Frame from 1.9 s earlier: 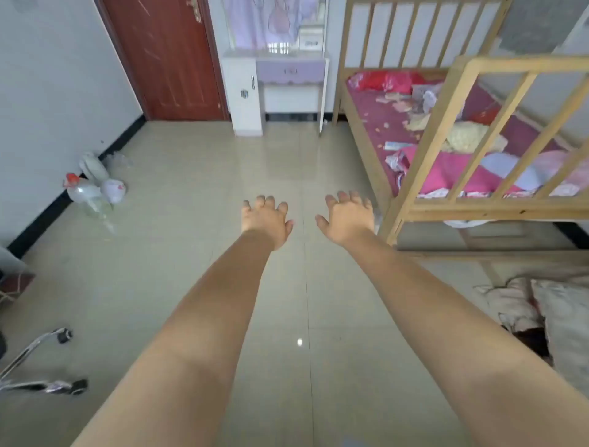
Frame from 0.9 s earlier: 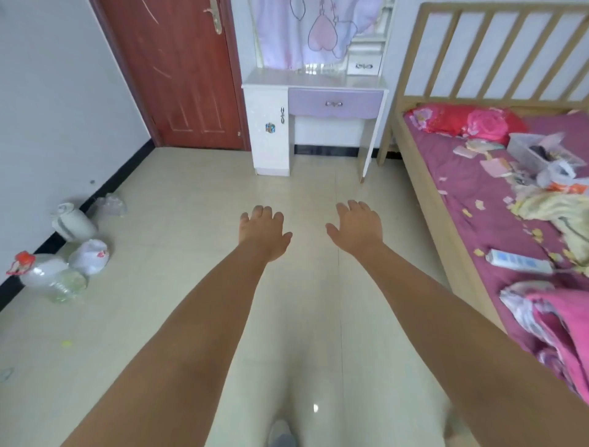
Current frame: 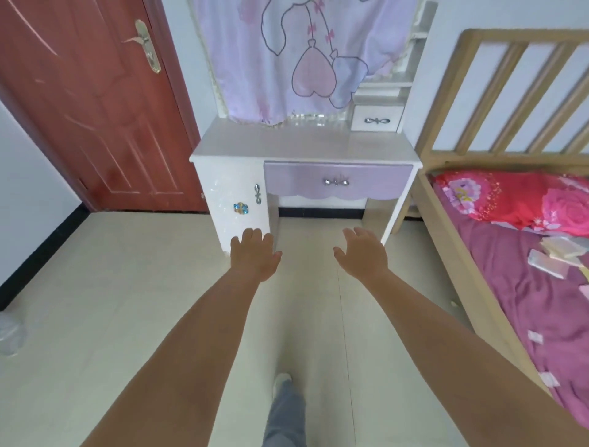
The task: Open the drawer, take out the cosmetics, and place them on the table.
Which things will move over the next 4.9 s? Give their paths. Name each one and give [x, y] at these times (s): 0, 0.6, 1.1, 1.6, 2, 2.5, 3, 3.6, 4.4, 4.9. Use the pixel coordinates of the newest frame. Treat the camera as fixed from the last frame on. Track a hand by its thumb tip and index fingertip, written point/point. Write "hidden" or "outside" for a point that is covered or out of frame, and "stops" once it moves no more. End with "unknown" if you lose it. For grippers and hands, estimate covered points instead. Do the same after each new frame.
wide drawer with purple front: [337, 182] [337, 182] [338, 177] [340, 184] [341, 189] [341, 197] [341, 204] [339, 214] stops
gray rectangular makeup palette: hidden hidden hidden hidden [290, 176] [290, 176] [290, 176] [285, 192] [283, 182] [226, 154]
clear false eyelash tray: hidden hidden hidden hidden [306, 134] [306, 134] [306, 134] [296, 153] [295, 149] [252, 117]
left hand: [278, 248]/[265, 236] [293, 163]/[287, 158] [295, 164]/[296, 158] [296, 168]/[297, 165] [290, 185]/[294, 178] [290, 194]/[296, 185] [289, 196]/[294, 190] [283, 193]/[280, 197] [280, 182]/[281, 183] [220, 149]/[216, 152]
right hand: [336, 244]/[345, 230] [325, 172]/[332, 173] [321, 198]/[323, 190] [324, 201]/[326, 193] [328, 197]/[329, 187] [336, 203]/[338, 193] [335, 209]/[336, 200] [303, 191]/[307, 183] [308, 173]/[309, 176] [268, 133]/[267, 134]

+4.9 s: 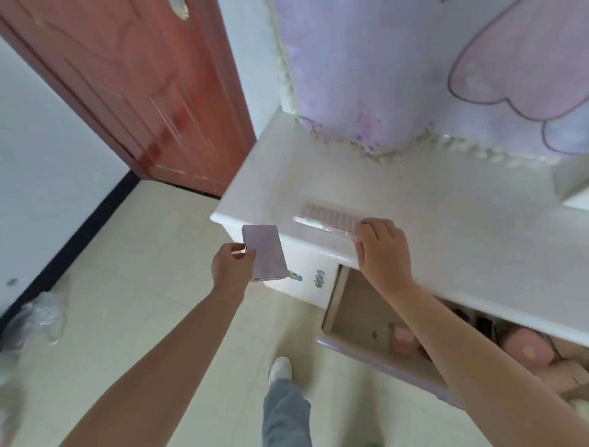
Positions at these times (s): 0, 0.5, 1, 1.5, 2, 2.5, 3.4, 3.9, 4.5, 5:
gray rectangular makeup palette: [264, 252] [238, 205] [247, 204] [251, 205] [246, 205] stops
clear false eyelash tray: [329, 220] [297, 206] [300, 208] [301, 214] [305, 218] stops
small pink square blush: [403, 339] [403, 339] [403, 339] [403, 339] [403, 339] [393, 300] [373, 225] [369, 229] [360, 236] [360, 236]
dark square foundation bottle: [446, 323] [446, 323] [446, 323] [446, 323] [446, 323] [441, 331] [414, 233] [399, 241] stops
small round white concealer jar: [457, 350] [457, 350] [457, 350] [457, 350] [457, 350] [457, 350] [457, 350] [457, 350] [457, 350] [458, 367]
beige foundation bottle with black cap: [484, 329] [484, 329] [484, 329] [484, 329] [484, 329] [484, 329] [484, 329] [484, 329] [484, 329] [478, 344]
left hand: [251, 249]/[243, 247] [235, 212]/[230, 213] [250, 211]/[248, 211] [255, 204]/[248, 214] [363, 311]/[373, 303] [411, 325]/[392, 306] [382, 224]/[367, 208] [377, 222]/[361, 216] [436, 353]/[430, 339] [455, 365]/[441, 347]
right hand: [361, 238]/[359, 232] [318, 237]/[319, 228] [271, 227]/[300, 198] [276, 226]/[294, 199] [416, 307]/[414, 311] [441, 322]/[467, 321] [419, 223]/[412, 222] [407, 229]/[405, 234] [480, 342]/[479, 353] [470, 338]/[481, 336]

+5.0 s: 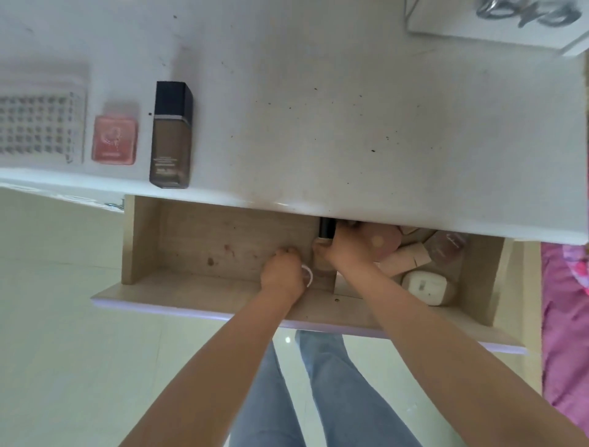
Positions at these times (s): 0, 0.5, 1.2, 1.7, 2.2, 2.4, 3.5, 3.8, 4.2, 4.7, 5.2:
small round white concealer jar: [304, 275] [259, 252] [235, 148] [226, 150] [217, 152] stops
beige foundation bottle with black cap: [325, 245] [314, 261] [283, 151] [268, 157] stops
white square compact: [344, 285] [344, 285] [344, 285] [344, 285] [344, 285] [360, 277] [317, 282] [328, 262] [342, 161] [342, 160] [334, 157]
rounded pink compact: [379, 240] [379, 240] [379, 240] [379, 240] [379, 240] [379, 240] [379, 270] [394, 279] [416, 161] [400, 172] [401, 166]
left hand: [302, 273]/[291, 256] [252, 254]/[245, 236] [218, 137]/[221, 146] [215, 151]/[232, 137] [313, 270]/[317, 259] [341, 276]/[340, 263] [302, 282]/[303, 279] [307, 260]/[312, 254] [323, 128]/[329, 116] [330, 171]/[349, 135] [346, 193]/[345, 162]
right hand: [314, 242]/[331, 234] [303, 271]/[312, 269] [273, 129]/[305, 97] [263, 138]/[303, 104] [369, 274]/[385, 299] [401, 277]/[397, 269] [377, 278]/[393, 228] [390, 289]/[417, 242] [444, 177]/[436, 147] [388, 198]/[410, 147] [413, 189]/[422, 190]

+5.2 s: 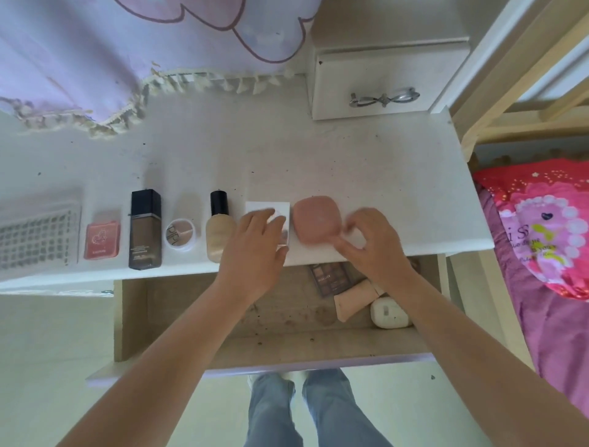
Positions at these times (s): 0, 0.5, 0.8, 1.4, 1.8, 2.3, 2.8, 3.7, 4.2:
peach cosmetic tube: [357, 299] [368, 292] [376, 301] [369, 223] stops
white oval cosmetic bottle: [390, 312] [387, 313] [391, 317] [425, 225] [410, 213] stops
dark nine-pan eyeshadow palette: [330, 278] [330, 278] [330, 278] [330, 278] [330, 278] [335, 295] [341, 311] [411, 193] [421, 155]
mauve blush in clear square case: [400, 271] [400, 271] [400, 271] [400, 271] [400, 271] [400, 271] [400, 269] [464, 219] [462, 214]
left hand: [282, 246]/[279, 223] [353, 305]/[349, 285] [362, 302]/[354, 293] [363, 226]/[353, 204] [363, 230]/[353, 202] [366, 270]/[360, 256] [331, 311]/[329, 291] [391, 182]/[395, 169] [414, 133]/[412, 128]
right hand: [326, 235]/[339, 233] [400, 313]/[396, 291] [394, 320]/[393, 298] [423, 217]/[432, 197] [402, 194]/[397, 177] [432, 196]/[430, 187] [397, 280]/[399, 260] [456, 249]/[455, 214] [467, 236]/[464, 203]

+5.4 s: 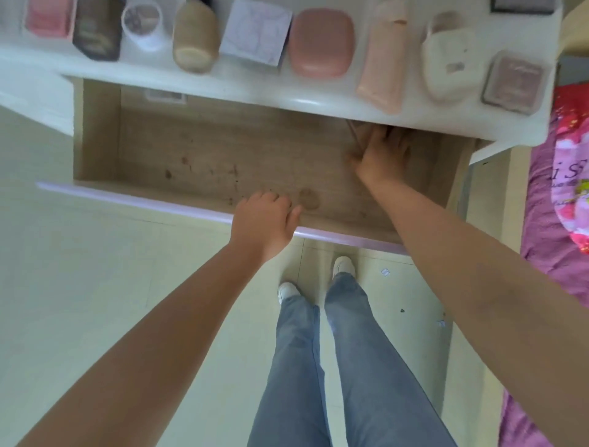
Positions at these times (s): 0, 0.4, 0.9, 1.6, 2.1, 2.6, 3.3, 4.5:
wide drawer with purple front: [267, 170] [247, 168] [250, 159] [253, 170] [253, 170] [253, 170] [253, 170] [213, 159]
brown eyeshadow palette: [363, 135] [337, 185] [230, 180] [214, 174] [264, 169] [285, 139] outside hidden
clear white eyeshadow palette: [165, 95] [165, 95] [165, 95] [166, 89] [188, 154] [221, 118] outside hidden
left hand: [299, 201]/[285, 203] [294, 233]/[270, 222] [178, 172]/[157, 163] [173, 106]/[146, 94] [194, 182]/[159, 144] [211, 167]/[212, 97] outside [182, 194]/[184, 202]
right hand: [348, 154]/[385, 117] [331, 208]/[357, 165] [235, 201]/[251, 166] [219, 189]/[248, 164] [261, 193]/[302, 147] [275, 182]/[315, 107] [443, 8]/outside [272, 159]/[288, 125]

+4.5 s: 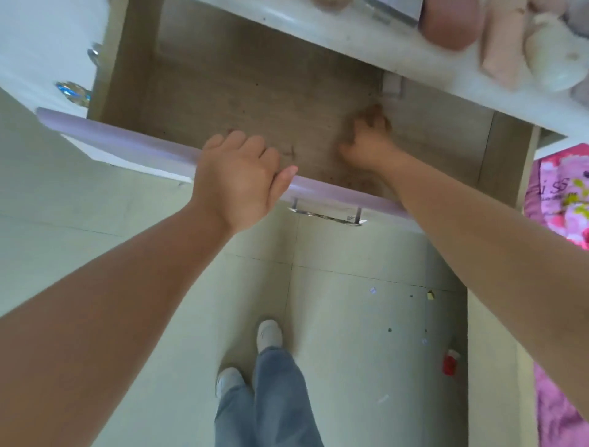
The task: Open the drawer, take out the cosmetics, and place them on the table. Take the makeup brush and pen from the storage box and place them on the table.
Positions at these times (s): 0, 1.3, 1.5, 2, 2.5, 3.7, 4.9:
wide drawer with purple front: [299, 124] [341, 146] [341, 146] [341, 146] [343, 149] [355, 106] hidden
tiny square eyeshadow case: [392, 84] outside outside outside outside outside hidden
left hand: [291, 151]/[260, 173] [372, 40]/[362, 14] outside outside [262, 176]/[252, 178] [262, 89]/outside unknown
right hand: [339, 143]/[355, 110] outside outside outside [381, 227]/[390, 208] [406, 126]/[456, 27] unknown

